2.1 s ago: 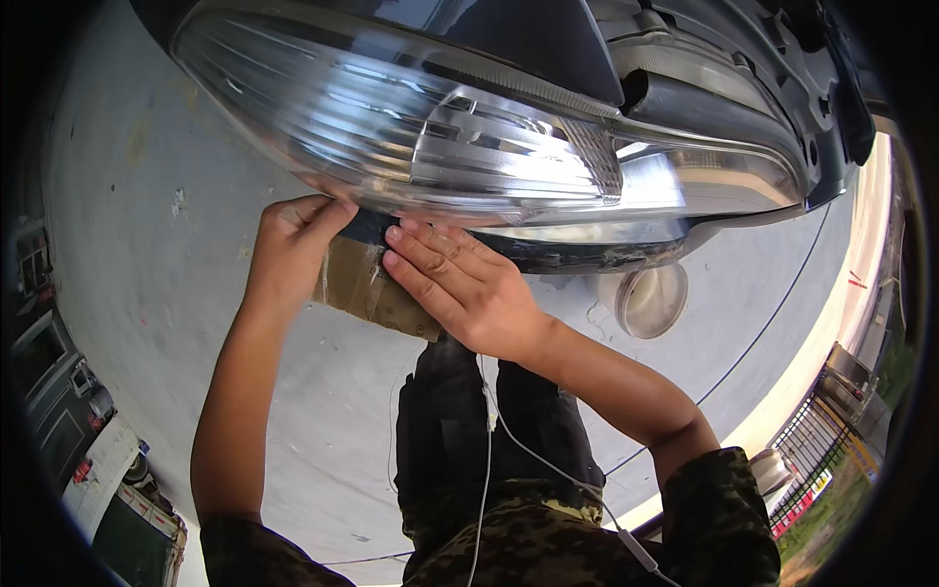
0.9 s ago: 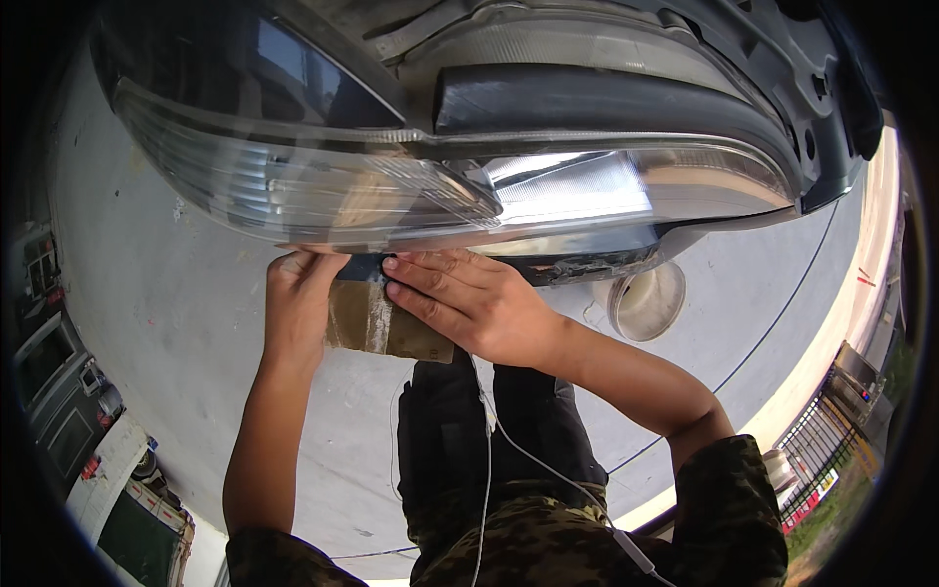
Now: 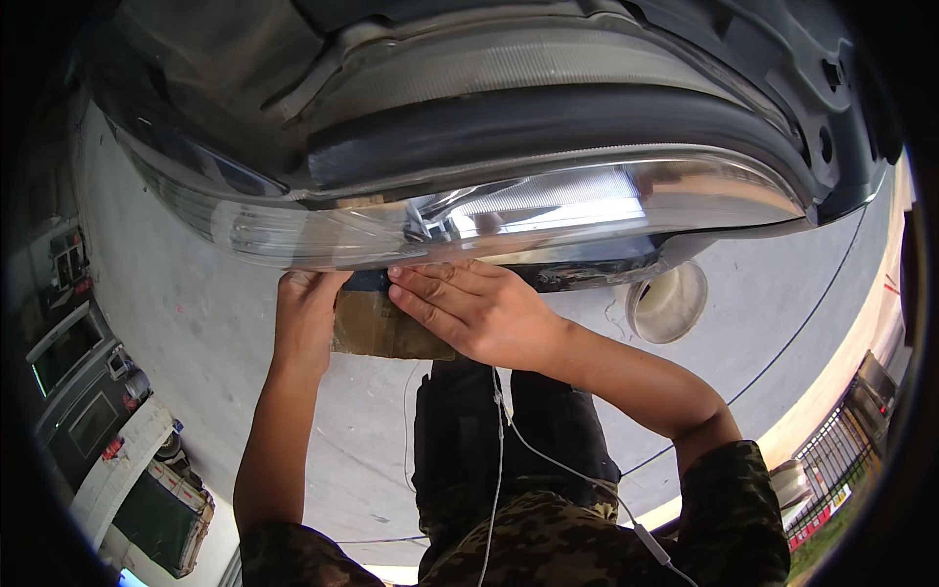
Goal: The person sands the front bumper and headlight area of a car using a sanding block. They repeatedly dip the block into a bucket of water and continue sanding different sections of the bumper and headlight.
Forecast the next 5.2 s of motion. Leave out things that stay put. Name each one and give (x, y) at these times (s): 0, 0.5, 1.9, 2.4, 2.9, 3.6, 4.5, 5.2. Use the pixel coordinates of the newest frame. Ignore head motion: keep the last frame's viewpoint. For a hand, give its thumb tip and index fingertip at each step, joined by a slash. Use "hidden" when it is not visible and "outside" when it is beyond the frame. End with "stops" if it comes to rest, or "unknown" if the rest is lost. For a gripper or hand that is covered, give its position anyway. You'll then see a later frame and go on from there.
dark sandpaper sheet with brown backing: (381, 317) (444, 319) (538, 304) (563, 303) (579, 298) (535, 307) (453, 319) (499, 310)
left hand: (343, 263)/(352, 254) (391, 267)/(403, 261) (501, 254)/(499, 252) (527, 253)/(524, 254) (547, 248)/(542, 257) (497, 260)/(498, 266) (411, 266)/(423, 265) (458, 261)/(466, 259)
right hand: (440, 318)/(400, 287) (503, 309)/(462, 284) (590, 299)/(565, 270) (606, 297)/(584, 268) (618, 293)/(596, 263) (588, 300)/(564, 273) (513, 315)/(489, 286) (549, 306)/(526, 276)

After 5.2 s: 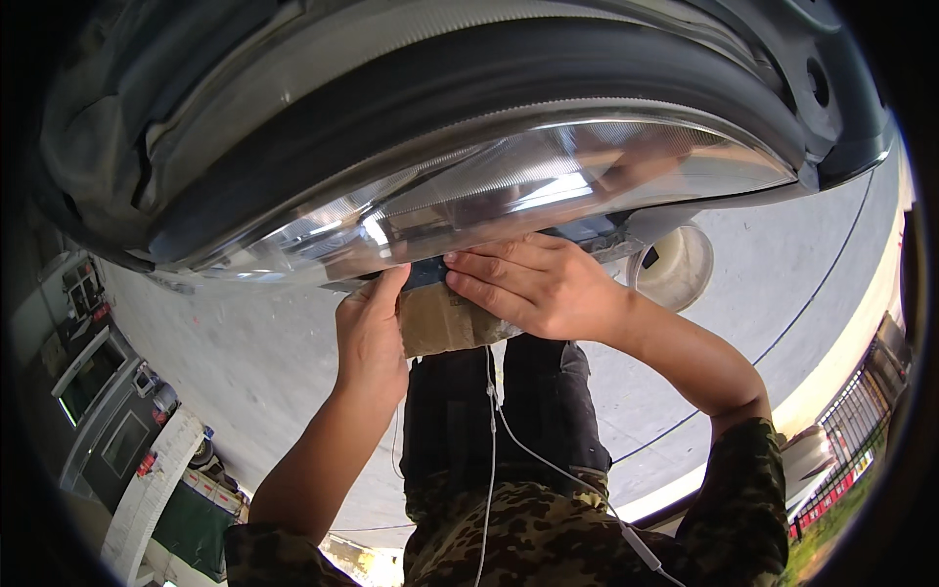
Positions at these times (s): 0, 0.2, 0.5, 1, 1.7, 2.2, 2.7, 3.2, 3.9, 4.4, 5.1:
dark sandpaper sheet with brown backing: (443, 308) (390, 320) (485, 303) (519, 283) (514, 283) (514, 278) (498, 275) (511, 271) (522, 265) (490, 276) (545, 260)
left hand: (399, 261)/(413, 256) (349, 264)/(366, 262) (426, 251)/(449, 255) (456, 255)/(481, 265) (463, 267)/(471, 294) (465, 271)/(473, 286) (459, 262)/(463, 275) (454, 261)/(461, 283) (475, 258)/(480, 270) (454, 266)/(458, 281) (511, 250)/(512, 267)
right hand: (496, 300)/(463, 272) (446, 310)/(407, 284) (537, 299)/(506, 269) (567, 253)/(559, 266) (544, 225)/(554, 241) (541, 212)/(549, 238) (535, 212)/(538, 239) (540, 214)/(542, 234) (554, 209)/(551, 229) (529, 214)/(530, 235) (577, 207)/(579, 217)

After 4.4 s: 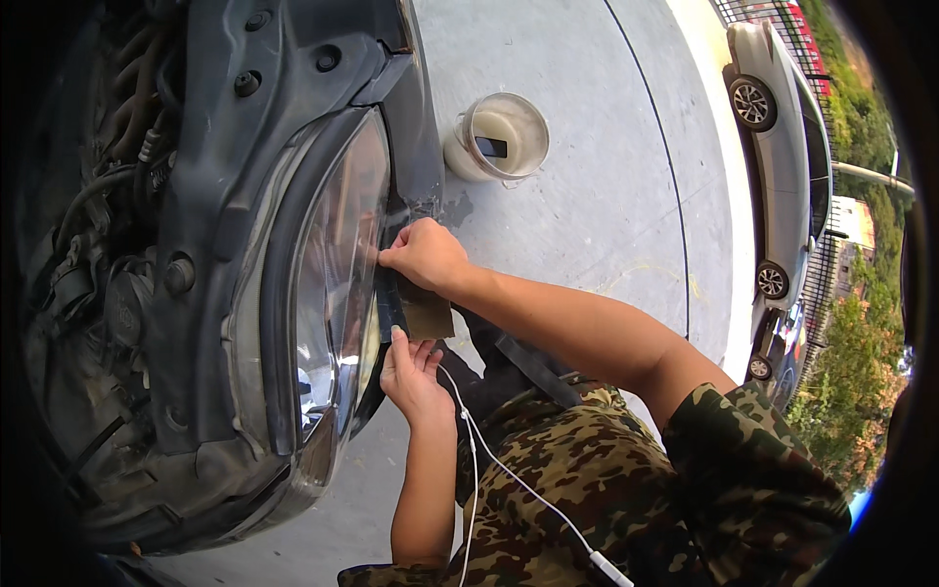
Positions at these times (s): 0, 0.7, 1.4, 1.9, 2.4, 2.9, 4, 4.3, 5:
dark sandpaper sheet with brown backing: (414, 305) (419, 262) (418, 277) (419, 271) (422, 255) (427, 276) (416, 267) (418, 265) (425, 260)
left hand: (394, 327)/(409, 328) (397, 286)/(413, 288) (398, 310)/(415, 311) (398, 294)/(415, 295) (412, 264)/(434, 265) (407, 286)/(425, 288) (403, 277)/(421, 281) (404, 274)/(425, 280) (407, 278)/(429, 284)
right hand: (383, 261)/(400, 264) (393, 224)/(404, 222) (384, 240)/(398, 241) (389, 229)/(400, 231) (394, 205)/(405, 200) (390, 221)/(398, 218) (391, 212)/(399, 213) stops

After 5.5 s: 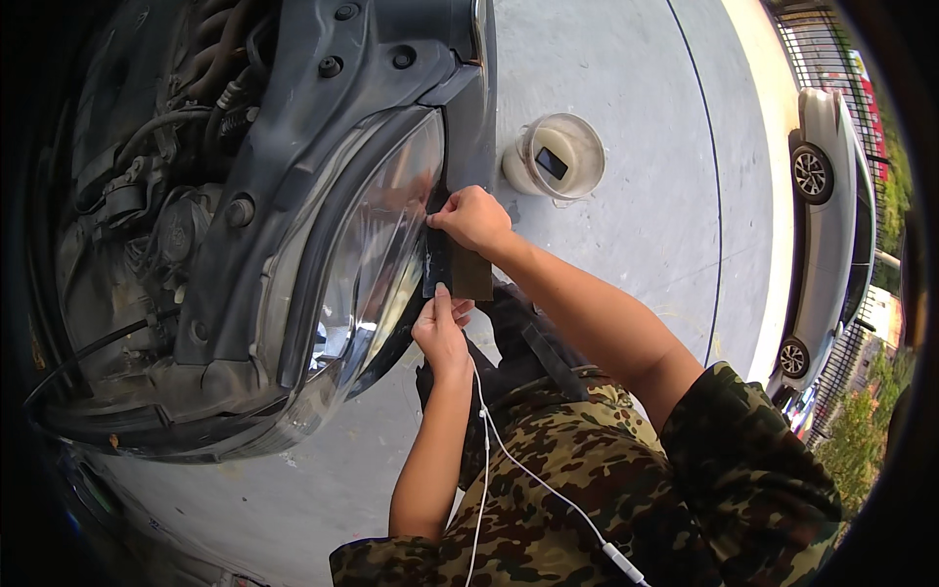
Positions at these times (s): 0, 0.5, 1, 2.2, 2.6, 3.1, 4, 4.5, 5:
dark sandpaper sheet with brown backing: (458, 267) (449, 282) (447, 319) (551, 262) (537, 290) (528, 314) (514, 326) stops
left hand: (437, 287)/(458, 298) (430, 304)/(450, 314) (419, 354)/(440, 359) (454, 312)/(453, 272) (446, 323)/(454, 289) (459, 311)/(460, 276) (456, 334)/(447, 298) (400, 399)/(399, 371) (440, 377)/(454, 355)
right hand: (429, 225)/(442, 227) (423, 238)/(440, 240) (423, 276)/(440, 280) (541, 230)/(550, 235) (529, 260)/(537, 263) (522, 284)/(528, 288) (508, 296)/(515, 300) stops

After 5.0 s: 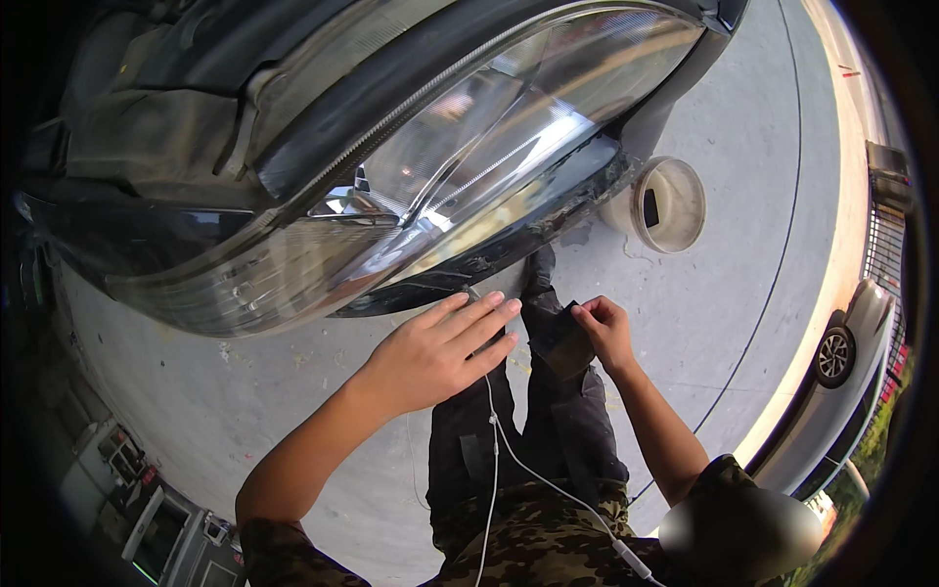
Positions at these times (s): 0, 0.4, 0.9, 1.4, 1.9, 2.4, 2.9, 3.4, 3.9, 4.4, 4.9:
left hand: (470, 352)/(509, 334) (402, 329)/(405, 277) (417, 320)/(420, 261) (438, 321)/(443, 263) (432, 319)/(429, 256) (486, 296)/(466, 226) (548, 269)/(528, 189) (481, 298)/(480, 215) (534, 262)/(537, 179) (495, 293)/(500, 204) (478, 301)/(484, 216)

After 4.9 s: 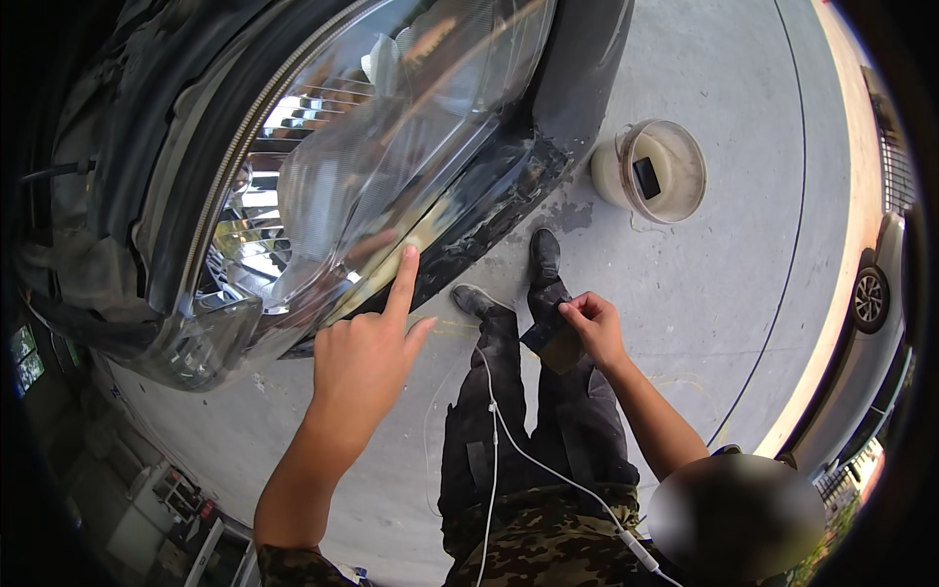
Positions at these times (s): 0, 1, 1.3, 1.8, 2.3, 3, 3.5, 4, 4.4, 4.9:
dark sandpaper sheet with brown backing: (555, 340) (596, 292) (652, 213) (638, 158) (663, 172) (486, 321) (553, 285) (510, 228) (500, 232) (510, 218)
black rectangular sanding block: (647, 178) (647, 178) (647, 178) (647, 178) hidden hidden hidden (522, 256) (473, 276) (484, 258)
left hand: (425, 325)/(408, 244) (395, 331)/(379, 255) (432, 337)/(415, 275) (522, 353)/(516, 320) (518, 336)/(519, 301) (442, 304)/(444, 299) (496, 272)/(492, 270) (484, 303)/(491, 298) (460, 346)/(466, 339) (456, 341)/(461, 333)
right hand: (560, 306)/(566, 313) (615, 265)/(611, 274) (667, 193)/(662, 197) (624, 163)/(624, 163) (674, 163)/(666, 161) (511, 303)/(497, 275) (597, 355)/(564, 247) (531, 241)/(501, 205) (513, 253)/(455, 234) (503, 252)/(439, 235)

